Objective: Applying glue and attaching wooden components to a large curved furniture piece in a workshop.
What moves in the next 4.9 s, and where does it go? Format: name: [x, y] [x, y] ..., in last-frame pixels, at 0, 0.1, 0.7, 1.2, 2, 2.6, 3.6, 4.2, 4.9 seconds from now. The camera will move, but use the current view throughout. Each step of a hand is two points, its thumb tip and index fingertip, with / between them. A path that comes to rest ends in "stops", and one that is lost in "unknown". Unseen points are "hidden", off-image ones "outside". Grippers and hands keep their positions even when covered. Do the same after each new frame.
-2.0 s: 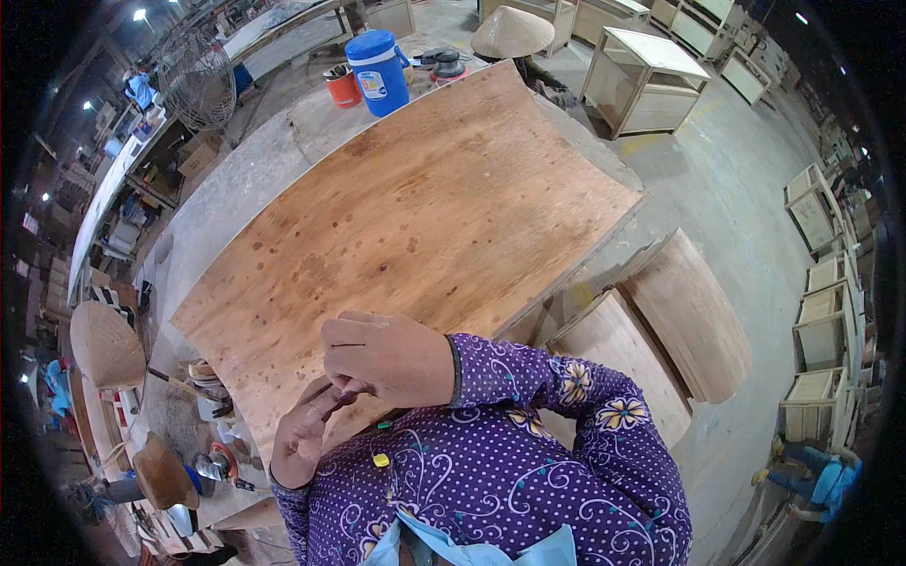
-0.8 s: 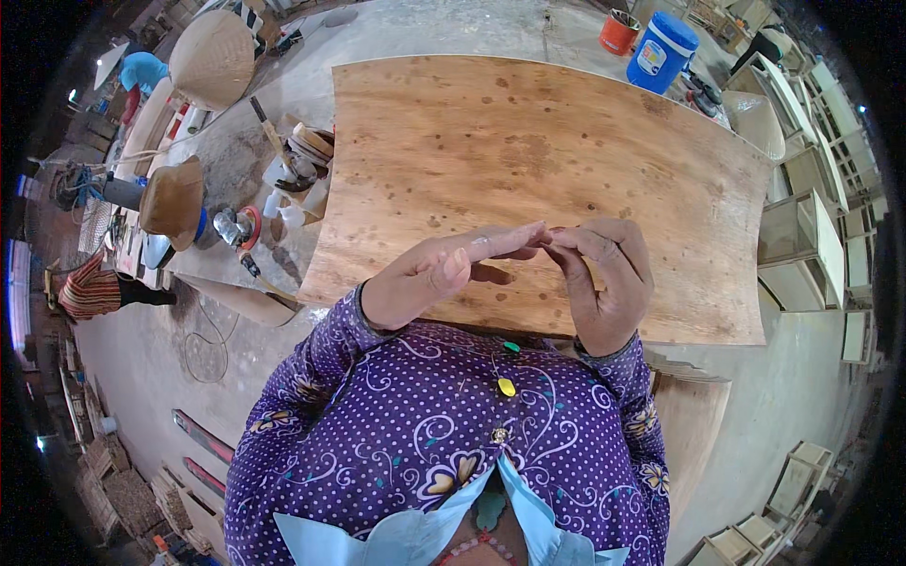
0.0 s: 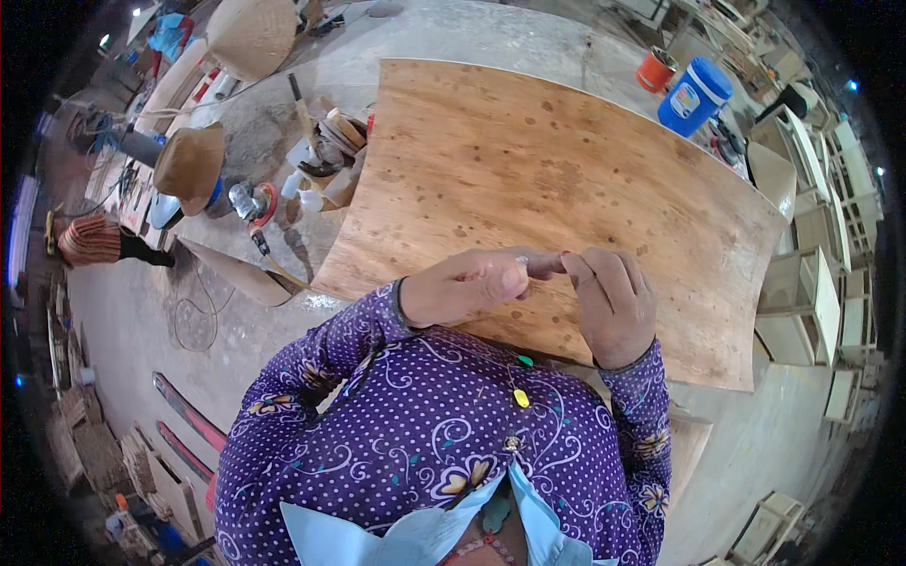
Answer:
left hand: [522, 273]/[560, 262] [525, 275]/[560, 261] [522, 264]/[567, 264] [523, 283]/[572, 279] [521, 299]/[550, 302] [526, 316]/[546, 317] [425, 224]/[457, 204] [526, 229]/[539, 175] [615, 223]/[652, 169]
right hand: [575, 280]/[575, 259] [577, 282]/[575, 259] [591, 279]/[585, 268] [588, 296]/[584, 283] [577, 307]/[572, 295] [577, 306]/[572, 300] [521, 213]/[515, 207] [555, 194]/[547, 182] [655, 197]/[651, 192]

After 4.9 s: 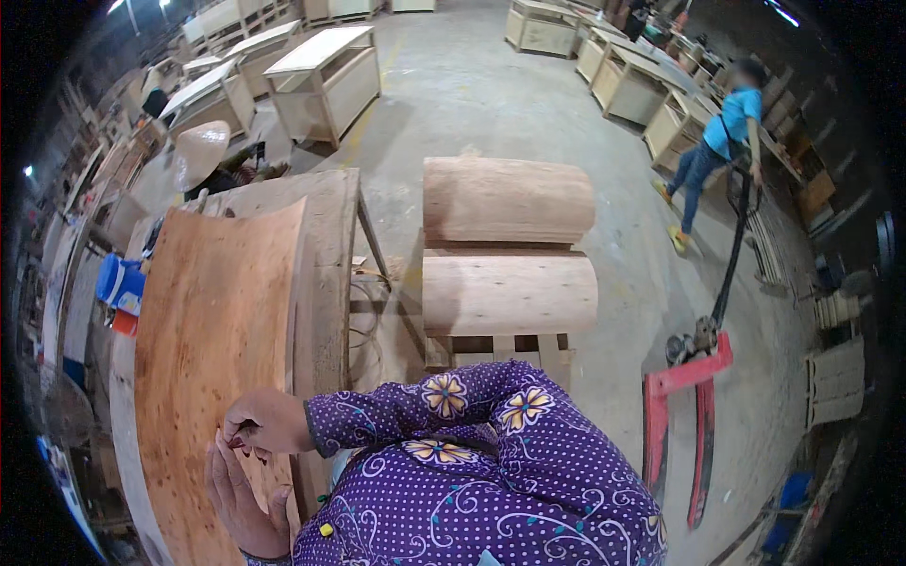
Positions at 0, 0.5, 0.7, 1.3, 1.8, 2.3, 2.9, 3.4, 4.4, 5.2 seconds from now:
curved plywood panel: [219, 340] [219, 340] [219, 340] [219, 340] [241, 452] [254, 489] [237, 479] [196, 438] [148, 452] [154, 382]
right hand: [243, 439]/[241, 444] [234, 430]/[227, 429] [240, 429]/[230, 429] [296, 391]/[278, 374] [319, 396]/[291, 370] [305, 373]/[282, 356] [301, 349]/[278, 328] [286, 378]/[269, 349] [88, 244]/[92, 227] [203, 90]/[230, 77]

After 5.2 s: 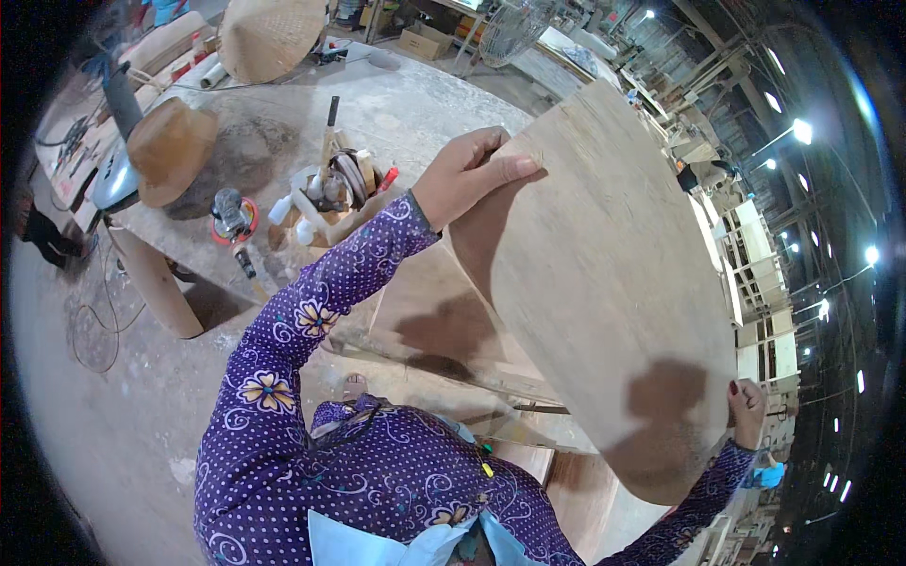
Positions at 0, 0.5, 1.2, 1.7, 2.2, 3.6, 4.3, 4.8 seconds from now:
curved plywood panel: [609, 283] [555, 382] [450, 398] [437, 443] [359, 389] [386, 443] [409, 449] [417, 452]
left hand: [537, 161]/[531, 166] [530, 377]/[484, 337] [413, 461]/[365, 424] [415, 487]/[396, 471] [393, 466]/[376, 446] [262, 351]/[279, 339] [305, 418]/[308, 388] [374, 450]/[378, 444]
right hand: [735, 389]/[734, 399] [635, 454]/[633, 460] [505, 447]/[503, 444] [470, 452]/[479, 429] [446, 434]/[451, 415] [498, 477]/[500, 453] [467, 471]/[473, 457] [472, 451]/[468, 446]

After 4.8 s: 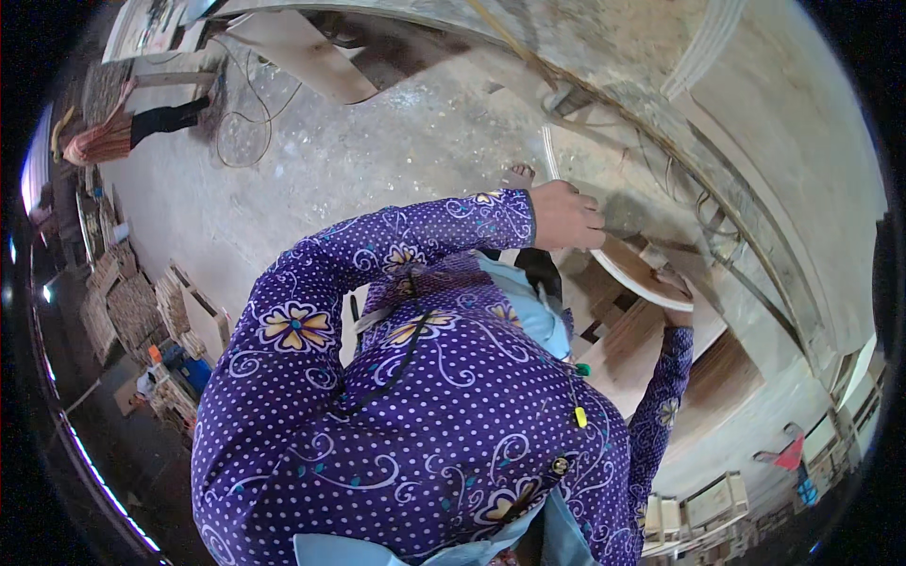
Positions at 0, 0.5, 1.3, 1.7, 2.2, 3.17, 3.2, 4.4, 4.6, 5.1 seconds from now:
curved plywood panel: [616, 258] [613, 239] [597, 218] [599, 220] stops
left hand: [580, 243]/[588, 236] [583, 238]/[591, 233] outside outside [564, 135]/[563, 123] [529, 165]/[564, 153] [529, 165]/[566, 153] [527, 164]/[567, 154] [529, 167]/[568, 153] [531, 175]/[571, 161]
right hand: [667, 281]/[664, 273] [673, 284]/[682, 272] [561, 234]/[583, 208] [565, 234]/[586, 216] [572, 239]/[591, 225] [574, 230]/[595, 218] [574, 229]/[596, 217] [578, 226]/[595, 219] [579, 226]/[598, 217] [576, 225]/[596, 212]

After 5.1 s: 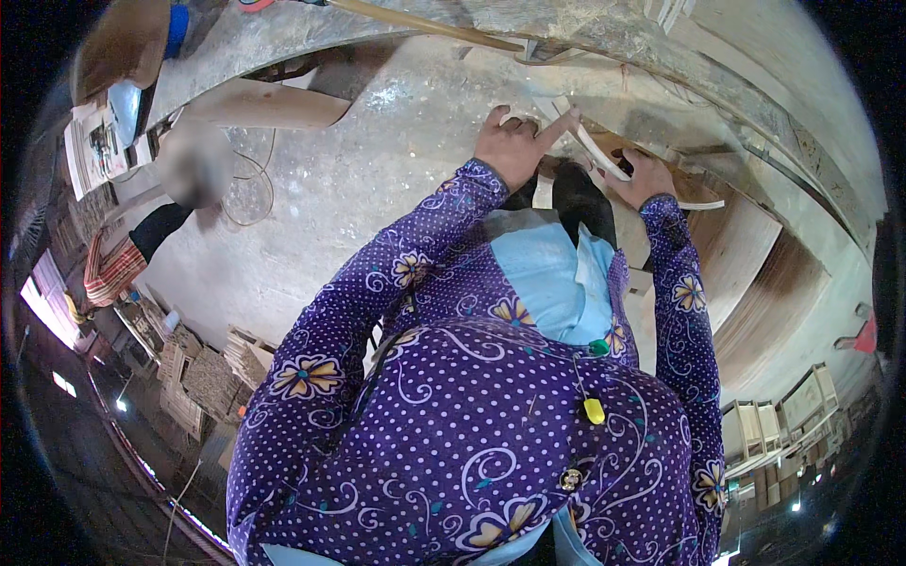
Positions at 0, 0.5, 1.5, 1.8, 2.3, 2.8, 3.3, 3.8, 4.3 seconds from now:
small white glue bottle: hidden hidden hidden hidden hidden outside outside [544, 133] [549, 135]
left hand: [539, 143]/[575, 114] [543, 153]/[578, 120] [549, 152]/[584, 125] [538, 139]/[561, 95] [524, 141]/[554, 107] [543, 63]/[518, 57] outside [550, 148]/[529, 112] [551, 145]/[525, 114]

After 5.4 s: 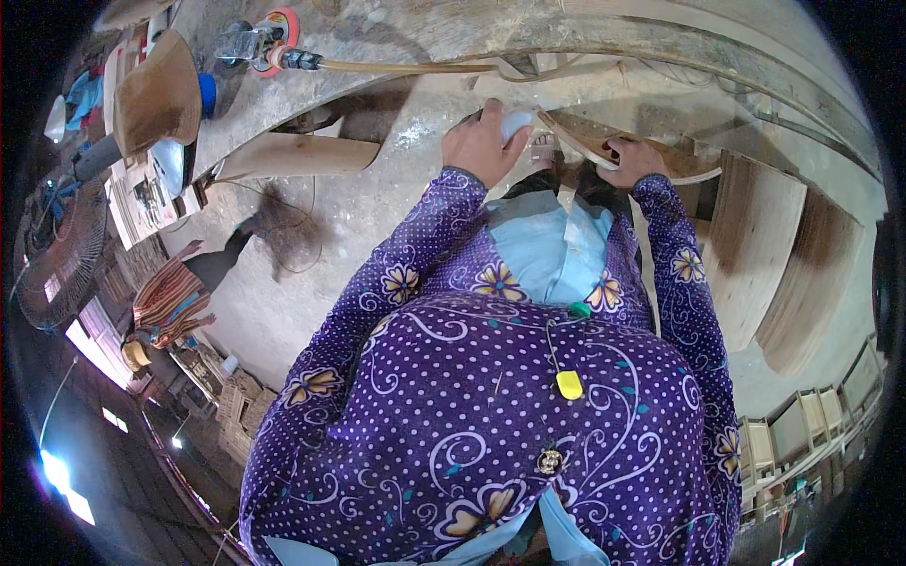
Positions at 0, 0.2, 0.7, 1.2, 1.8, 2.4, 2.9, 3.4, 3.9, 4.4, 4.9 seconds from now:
curved plywood panel: [616, 144] [616, 143] [617, 144] [620, 143] [613, 143] [616, 143] [620, 144] [606, 153] [606, 151] [616, 161] [483, 157]
small white glue bottle: [515, 125] [516, 123] [518, 125] [508, 125] outside outside outside stops
left hand: [525, 132]/[497, 114] [525, 131]/[497, 112] [528, 133]/[499, 114] [519, 135]/[489, 117] outside outside [516, 198]/[524, 173] [512, 195]/[510, 171] [517, 180]/[517, 152] [568, 186]/[564, 150] [565, 165]/[568, 158]
right hand: [600, 171]/[609, 144] [601, 170]/[609, 143] [600, 171]/[609, 144] [601, 170]/[612, 146] [601, 163]/[606, 141] [592, 160]/[605, 146] [601, 172]/[609, 152] [568, 182]/[579, 166] [627, 182]/[635, 169] [774, 240]/[769, 224] [624, 145]/[602, 116]

